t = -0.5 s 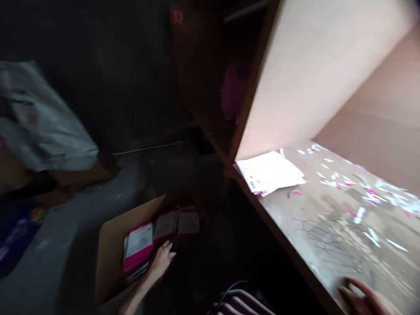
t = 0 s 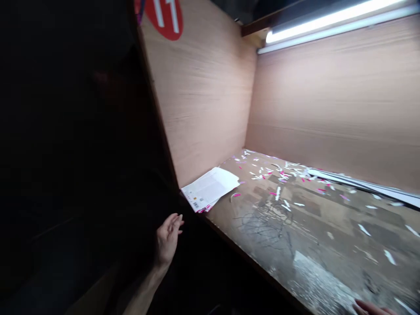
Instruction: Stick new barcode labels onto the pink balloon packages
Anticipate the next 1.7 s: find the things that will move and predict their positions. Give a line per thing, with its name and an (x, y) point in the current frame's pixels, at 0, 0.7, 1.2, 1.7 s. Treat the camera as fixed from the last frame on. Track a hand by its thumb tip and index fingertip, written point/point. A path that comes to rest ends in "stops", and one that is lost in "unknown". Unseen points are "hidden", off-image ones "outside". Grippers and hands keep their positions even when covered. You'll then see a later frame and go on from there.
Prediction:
left hand: (178, 218)/(177, 215) (413, 299)/(401, 286) outside outside

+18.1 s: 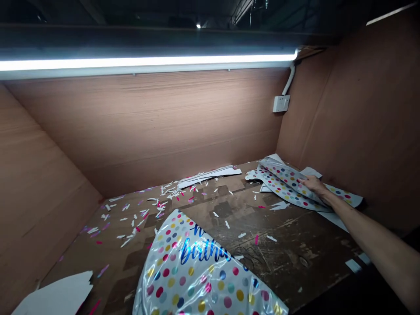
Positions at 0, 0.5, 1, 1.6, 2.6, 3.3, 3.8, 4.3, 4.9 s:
stack of polka-dot birthday foil balloons with necks: hidden hidden hidden outside outside outside outside (205, 295) (207, 297)
half-folded stack of polka-dot birthday foil balloons: (302, 186) (303, 192) (307, 193) (303, 205) stops
right hand: (295, 180)/(298, 181) (279, 195)/(281, 192) (285, 186)/(284, 185) outside outside outside outside unknown

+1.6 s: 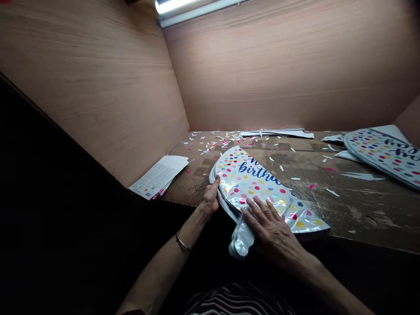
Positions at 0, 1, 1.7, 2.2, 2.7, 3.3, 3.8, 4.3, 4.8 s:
stack of polka-dot birthday foil balloons with necks: (256, 194) (248, 196) (243, 190) (246, 184) (255, 175) (257, 174) (254, 171) (252, 172) (252, 174)
left hand: (221, 175)/(228, 178) (215, 176)/(226, 176) (237, 200)/(234, 173) (251, 200)/(255, 192) (278, 164)/(280, 164) (271, 169)/(269, 171) (260, 185)/(264, 175) (244, 161)/(262, 165) (249, 165)/(260, 167)
right hand: (255, 236)/(241, 211) (244, 220)/(240, 218) (259, 191)/(252, 190) (254, 189)/(249, 183) unknown

